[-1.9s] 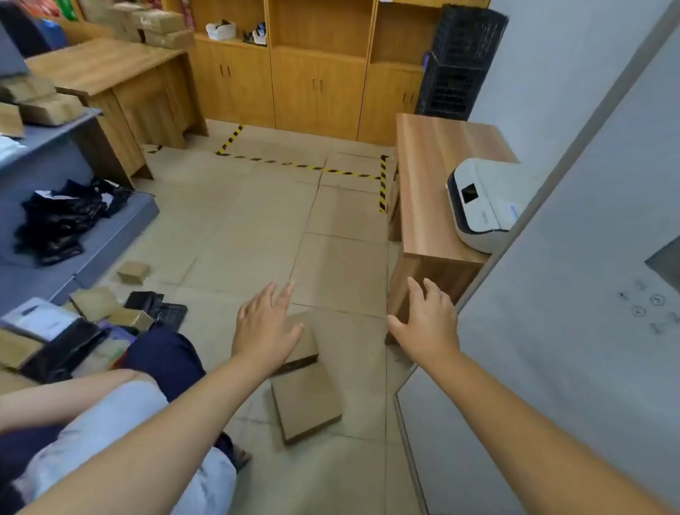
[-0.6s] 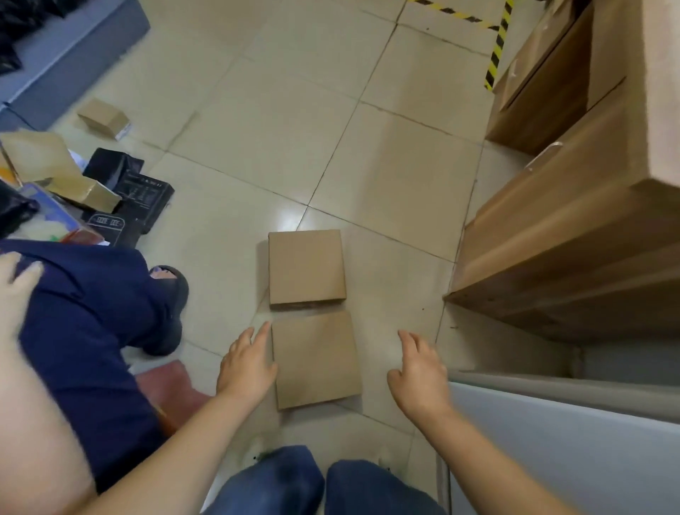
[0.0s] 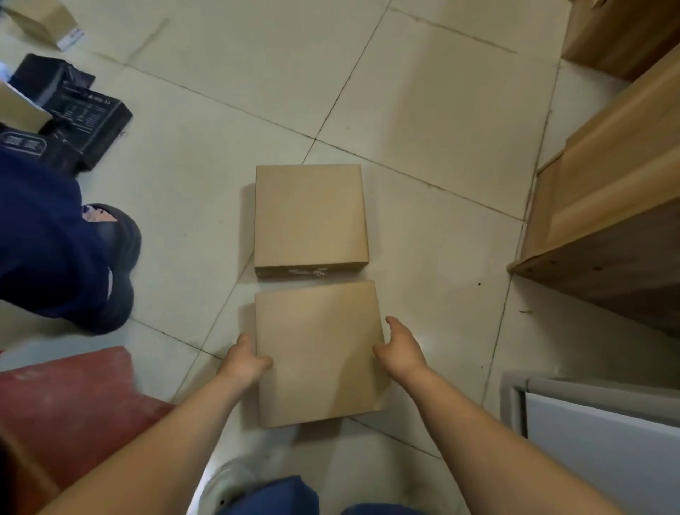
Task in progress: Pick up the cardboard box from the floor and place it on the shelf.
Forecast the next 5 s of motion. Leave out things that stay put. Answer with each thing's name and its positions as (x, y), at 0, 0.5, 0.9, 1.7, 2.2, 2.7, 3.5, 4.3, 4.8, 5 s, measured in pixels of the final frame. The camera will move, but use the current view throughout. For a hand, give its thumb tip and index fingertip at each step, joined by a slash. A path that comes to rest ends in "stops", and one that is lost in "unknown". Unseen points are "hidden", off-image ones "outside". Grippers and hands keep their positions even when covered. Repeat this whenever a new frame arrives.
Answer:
cardboard box labeled 菏泽: (320, 353) (325, 364) (349, 357) hidden hidden hidden hidden hidden hidden hidden
left hand: (268, 365)/(254, 345) (278, 352)/(271, 352) (233, 304)/(264, 320) unknown
right hand: (378, 345)/(388, 317) (370, 360)/(383, 336) (444, 353)/(440, 319) unknown

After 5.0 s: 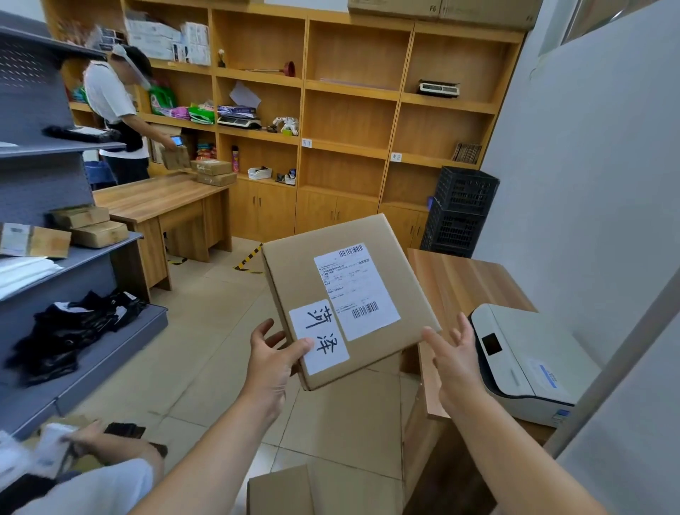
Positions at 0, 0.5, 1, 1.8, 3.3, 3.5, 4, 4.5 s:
cardboard box labeled 菏泽: (348, 299) (324, 311) (342, 289) (362, 235) (335, 171) (333, 166) (318, 160) (301, 155)
left hand: (310, 341)/(277, 317) (273, 339)/(262, 313) (309, 328)/(299, 290) (347, 260)/(335, 231) (325, 183)/(320, 170) (324, 178)/(319, 165) (310, 170)/(306, 159) (292, 164)/(289, 155)
right hand: (422, 326)/(458, 309) (370, 343)/(391, 314) (370, 326)/(398, 297) (382, 255)/(395, 241) (345, 181)/(353, 173) (343, 175)/(349, 168) (328, 168)/(334, 161) (309, 163)/(313, 157)

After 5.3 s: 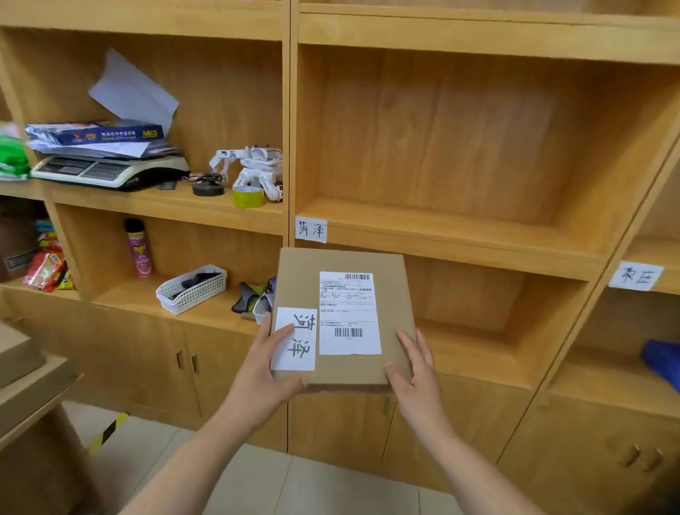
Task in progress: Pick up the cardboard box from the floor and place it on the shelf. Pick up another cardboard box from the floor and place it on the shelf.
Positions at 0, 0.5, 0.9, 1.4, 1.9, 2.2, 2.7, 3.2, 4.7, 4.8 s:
cardboard box labeled 菏泽: (344, 320) (326, 225) (320, 190) (329, 174) (332, 177) (335, 179) (338, 178) (339, 178) (347, 202) hidden
left hand: (308, 377)/(293, 322) (306, 272)/(302, 237) (304, 234)/(304, 204) (315, 210)/(313, 184) (314, 198)/(318, 185) (310, 203)/(317, 190) (314, 191)/(321, 179) (324, 201)/(328, 187) (426, 341)/(451, 329) (451, 382)/(482, 367)
right hand: (388, 363)/(395, 327) (364, 270)/(372, 246) (341, 238)/(362, 214) (343, 216)/(368, 189) (348, 203)/(359, 196) (353, 203)/(357, 188) (355, 201)/(357, 185) (357, 208)/(360, 185) (445, 380)/(475, 360) (470, 430)/(509, 409)

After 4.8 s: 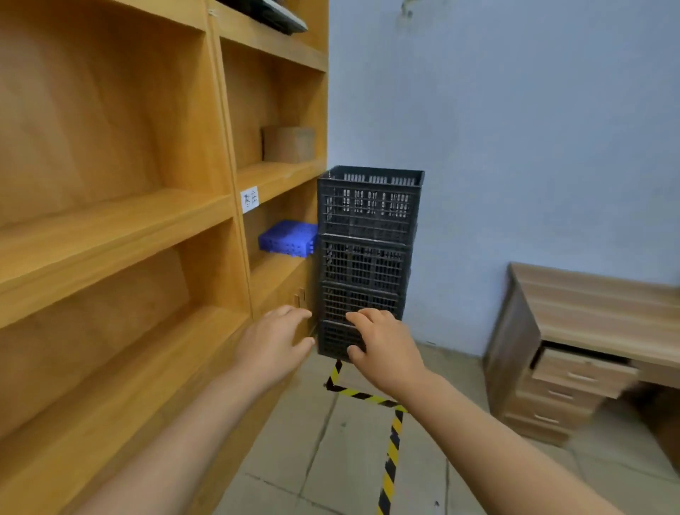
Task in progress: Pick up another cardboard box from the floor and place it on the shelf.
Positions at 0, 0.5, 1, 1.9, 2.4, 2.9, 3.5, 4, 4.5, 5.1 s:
left hand: (315, 330)/(314, 302) (534, 373)/(527, 349) (667, 365)/(666, 348) outside outside outside outside outside outside outside
right hand: (349, 340)/(345, 308) (587, 391)/(577, 361) outside outside outside outside outside outside outside outside

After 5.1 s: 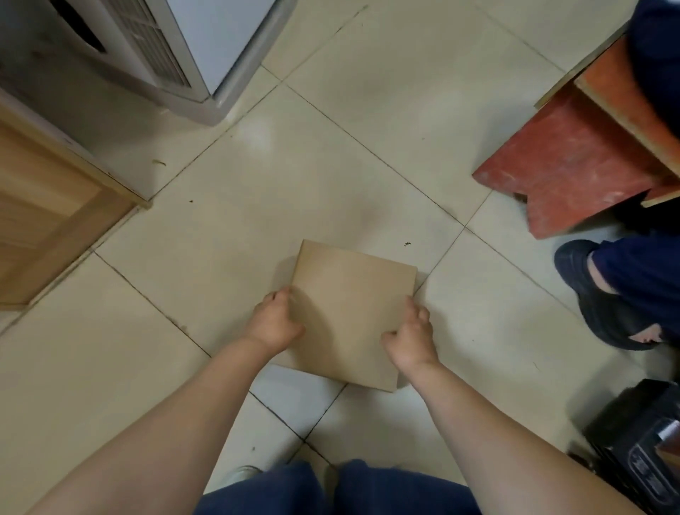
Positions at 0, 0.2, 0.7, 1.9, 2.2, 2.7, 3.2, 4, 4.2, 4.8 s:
cardboard box labeled 枣庄: (346, 314) (347, 315) (345, 288) hidden hidden hidden hidden hidden hidden hidden
left hand: (301, 327)/(292, 292) (305, 328)/(297, 296) (269, 298)/(242, 246) unknown
right hand: (390, 334)/(406, 296) (383, 335)/(405, 305) (420, 333)/(417, 293) unknown

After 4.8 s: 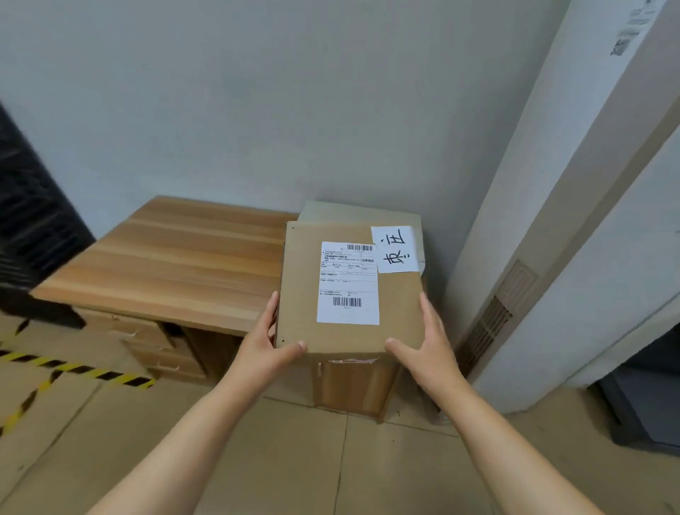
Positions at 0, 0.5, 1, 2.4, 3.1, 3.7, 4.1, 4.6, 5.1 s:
cardboard box labeled 枣庄: (351, 290) (150, 295) outside outside outside outside outside outside outside
left hand: (306, 345)/(280, 288) (111, 369)/(84, 318) outside outside outside outside outside outside outside
right hand: (385, 340)/(417, 289) (204, 333)/(216, 278) outside outside outside outside outside outside outside

